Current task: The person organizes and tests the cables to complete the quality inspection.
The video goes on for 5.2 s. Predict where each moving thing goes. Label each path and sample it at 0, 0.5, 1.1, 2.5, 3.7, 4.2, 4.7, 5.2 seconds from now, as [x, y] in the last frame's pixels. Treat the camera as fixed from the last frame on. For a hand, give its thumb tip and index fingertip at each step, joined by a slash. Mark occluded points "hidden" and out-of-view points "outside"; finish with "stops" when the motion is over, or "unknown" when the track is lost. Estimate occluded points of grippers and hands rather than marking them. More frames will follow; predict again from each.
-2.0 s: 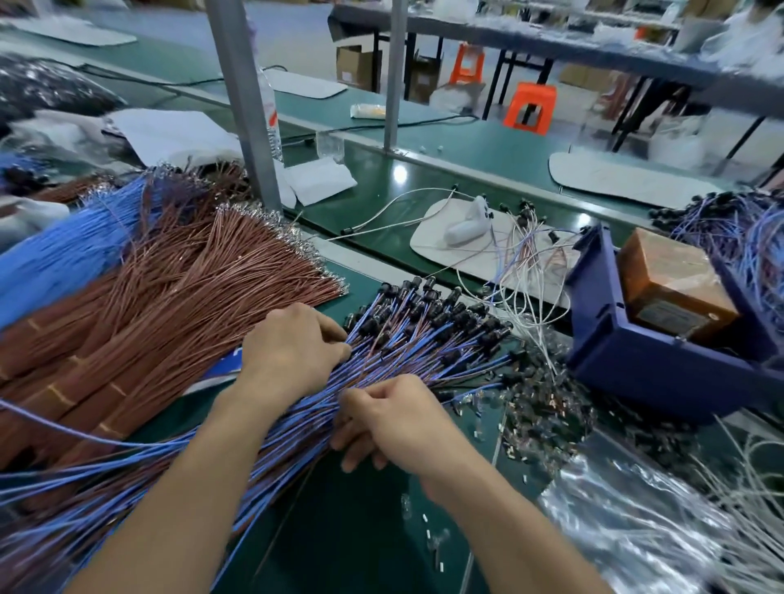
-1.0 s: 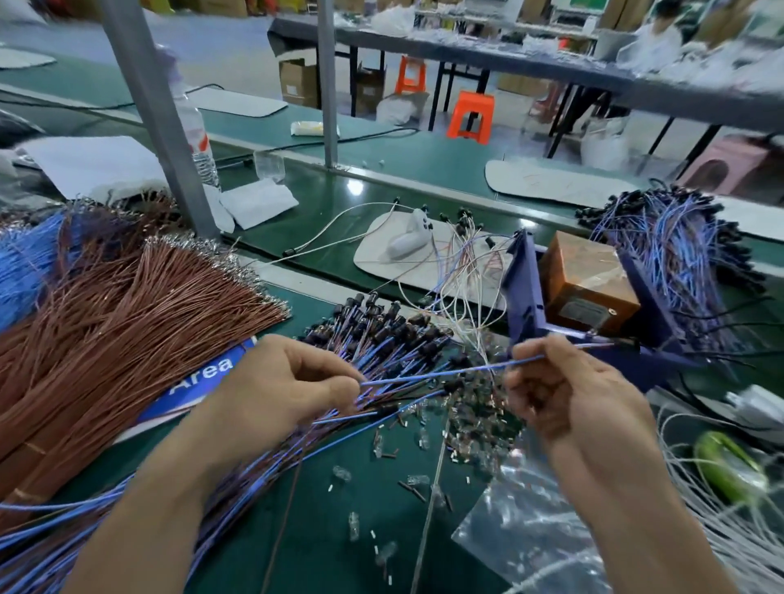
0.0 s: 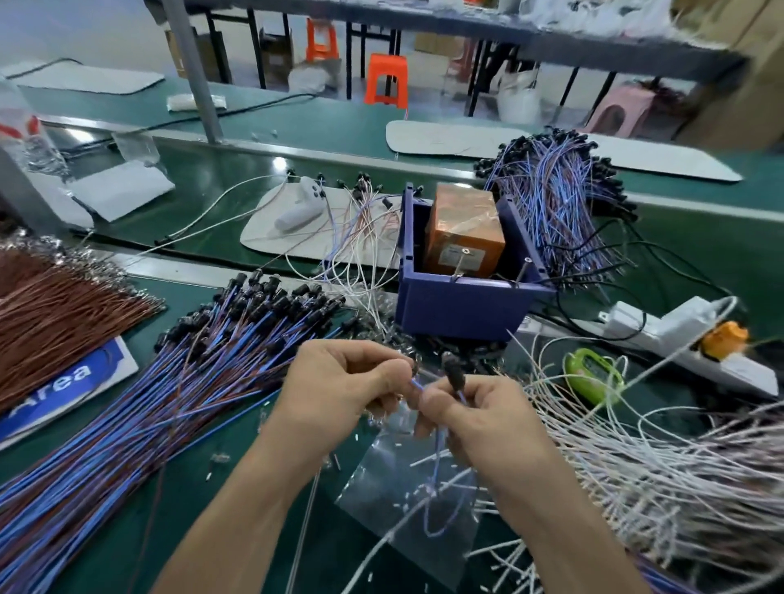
blue and brown cable with black socket: [436, 472] [499, 486] [501, 490] [452, 487] [506, 390] stops
small clear bulb: [447, 355] [513, 356] [498, 365] [494, 353] [583, 301] [591, 319] stops
left hand: [408, 374]/[415, 370] [385, 347]/[386, 360] [430, 398]/[431, 385] [450, 388]/[460, 391] [444, 321]/[457, 301] [444, 312]/[451, 332] [446, 316]/[458, 320] [445, 316]/[458, 316]
right hand: [412, 398]/[409, 412] [462, 404]/[463, 415] [455, 408]/[457, 422] [440, 417]/[448, 414] [524, 320]/[528, 331] [529, 327]/[520, 341] [526, 333]/[519, 346] [527, 333]/[521, 345]

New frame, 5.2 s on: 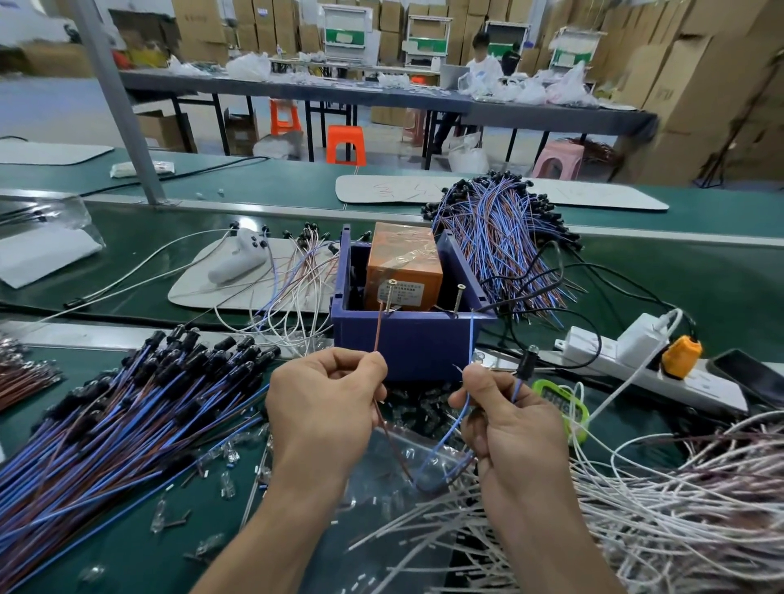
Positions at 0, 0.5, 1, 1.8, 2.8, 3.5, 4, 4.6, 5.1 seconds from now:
blue and brown cable with black socket: [451, 432] [458, 441] [460, 446] [448, 446] [462, 460] [461, 457] [435, 502] [429, 526] [422, 585]
small clear bulb: [533, 349] [544, 355] [546, 357] [528, 325] [551, 332] [525, 324] [434, 352] [396, 381] hidden
left hand: [378, 355]/[388, 353] [383, 355]/[390, 358] [381, 353]/[390, 357] [382, 356]/[390, 358] [386, 356]/[393, 361] [366, 359]/[375, 362] [299, 326]/[297, 356] [392, 393]/[402, 389] [392, 356]/[391, 437]
right hand: [469, 366]/[466, 381] [479, 373]/[472, 384] [476, 375]/[476, 389] [457, 351]/[461, 366] [477, 358]/[483, 369] [451, 361]/[458, 375] [391, 420]/[398, 425] [380, 425]/[383, 417] [393, 396]/[376, 429]

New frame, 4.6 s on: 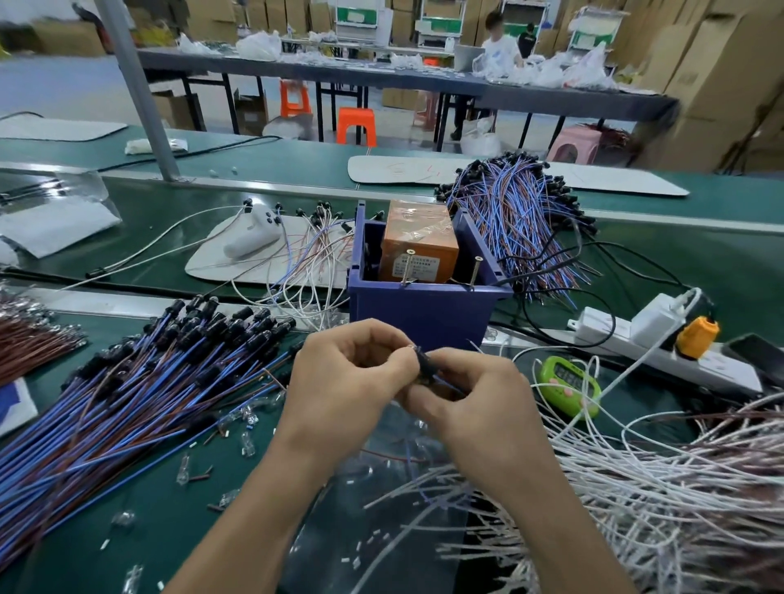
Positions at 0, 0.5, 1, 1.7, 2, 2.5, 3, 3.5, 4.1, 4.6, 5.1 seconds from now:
blue and brown cable with black socket: [443, 484] [437, 536] [446, 535] [457, 536] [438, 521] [443, 513] [442, 520] [465, 528] [457, 523] [454, 528] [454, 519]
left hand: [410, 359]/[419, 355] [410, 322]/[408, 399] [400, 341]/[369, 402] [406, 338]/[374, 398] [411, 336]/[384, 398] [406, 352]/[408, 399] [348, 331]/[354, 372] [390, 356]/[398, 341] [335, 372]/[325, 356] [321, 368]/[327, 370] [333, 347]/[326, 345]
right hand: [397, 390]/[399, 382] [410, 362]/[393, 393] [402, 378]/[398, 405] [404, 385]/[402, 399] [412, 385]/[430, 402] [415, 396]/[434, 408] [418, 401]/[442, 411] [384, 476]/[388, 478] [386, 434]/[388, 445] [397, 407]/[400, 425] [411, 389]/[403, 401]

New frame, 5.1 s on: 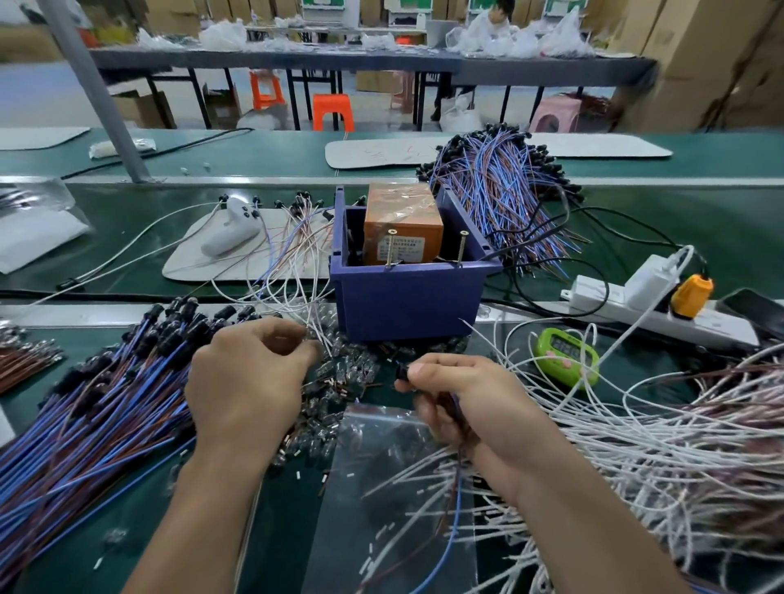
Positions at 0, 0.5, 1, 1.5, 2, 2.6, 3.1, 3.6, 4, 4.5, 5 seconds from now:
blue and brown cable with black socket: [458, 502] [441, 485] [432, 485] [433, 484] [437, 477] [429, 474] [483, 396] [455, 413] [420, 401] [434, 398] [459, 421]
small clear bulb: hidden [414, 347] [448, 364] hidden hidden hidden [500, 261] [540, 269] [414, 325] [453, 307] [550, 277]
left hand: [320, 339]/[312, 337] [412, 348]/[417, 331] [449, 372]/[452, 347] [446, 358]/[450, 335] [440, 355]/[441, 330] [418, 386]/[405, 364] [478, 391]/[471, 338] [354, 387]/[333, 416] [408, 346]/[404, 365] [426, 339]/[422, 331] [380, 313]/[396, 293]
right hand: [404, 374]/[397, 388] [442, 371]/[418, 365] [470, 369]/[452, 368] [451, 383]/[437, 363] [443, 368]/[427, 358] [410, 376]/[401, 371] [512, 281]/[478, 283] [518, 311]/[518, 310] [407, 373]/[390, 386] [419, 345]/[413, 356] [492, 298]/[480, 316]

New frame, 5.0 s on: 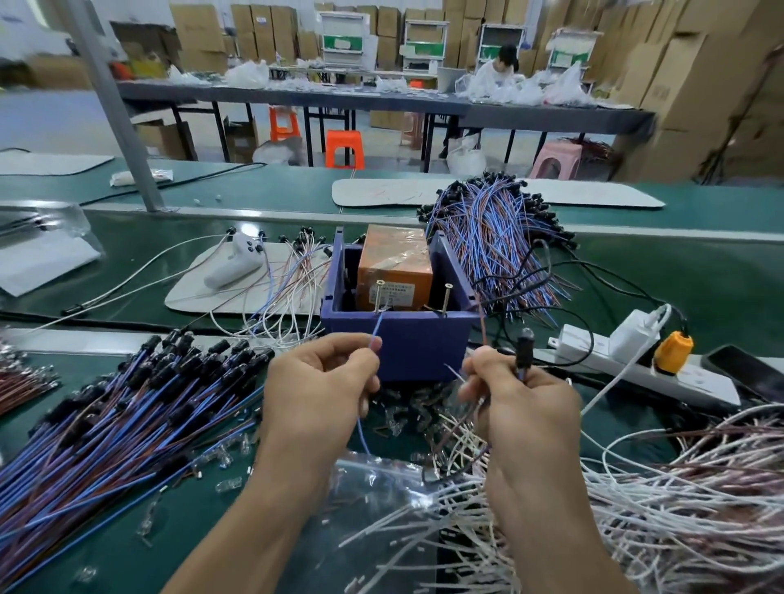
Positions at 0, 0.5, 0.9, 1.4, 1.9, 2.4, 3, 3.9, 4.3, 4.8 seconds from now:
blue and brown cable with black socket: [435, 472] [426, 466] [426, 472] [419, 474] [424, 472] [430, 505] [507, 431] outside hidden hidden
small clear bulb: [527, 333] [507, 328] [493, 325] [495, 328] [522, 329] [474, 325] hidden hidden hidden hidden
left hand: [365, 359]/[380, 341] [355, 344]/[364, 347] [360, 347]/[370, 337] [363, 352]/[373, 343] [345, 343]/[357, 340] [371, 342]/[377, 363] [533, 474]/[521, 414] outside [647, 556]/[663, 555] [192, 417]/[193, 431]
right hand: [473, 350]/[460, 368] [456, 346]/[446, 360] [444, 352]/[448, 378] [445, 355]/[446, 375] [467, 359]/[464, 374] [464, 382]/[439, 379] [547, 395]/[553, 380] outside [739, 540]/[733, 483] [272, 457]/[245, 450]

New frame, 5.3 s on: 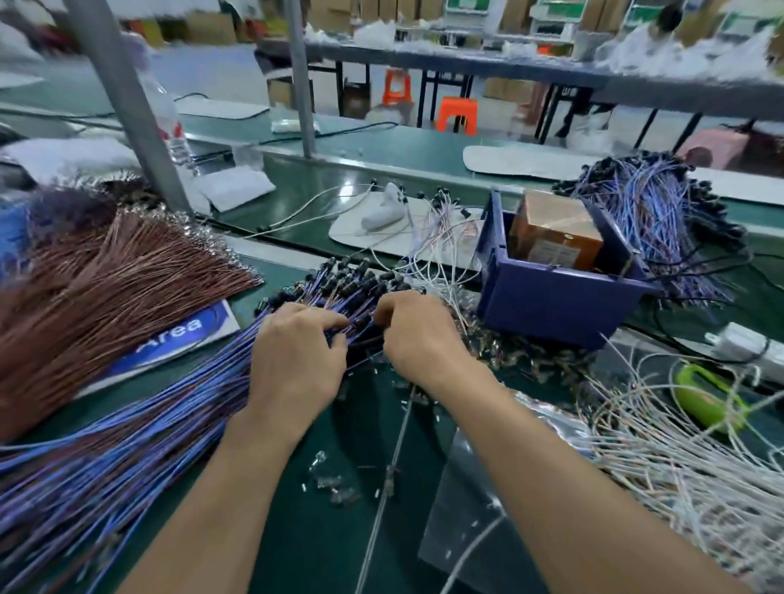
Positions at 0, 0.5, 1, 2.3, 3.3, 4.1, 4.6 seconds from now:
blue and brown cable with black socket: hidden [341, 346] [390, 308] [476, 372] [468, 446] [491, 451] [487, 444]
left hand: [338, 334]/[345, 320] [310, 337]/[343, 323] [351, 302]/[348, 290] [452, 361]/[442, 367] [445, 371]/[442, 359] [428, 342]/[432, 343] [456, 360]/[457, 350]
right hand: [405, 334]/[375, 327] [357, 352]/[347, 344] [459, 292]/[456, 298] [427, 369]/[446, 354] [435, 395]/[432, 403] [441, 385]/[449, 398] [424, 374]/[432, 380]

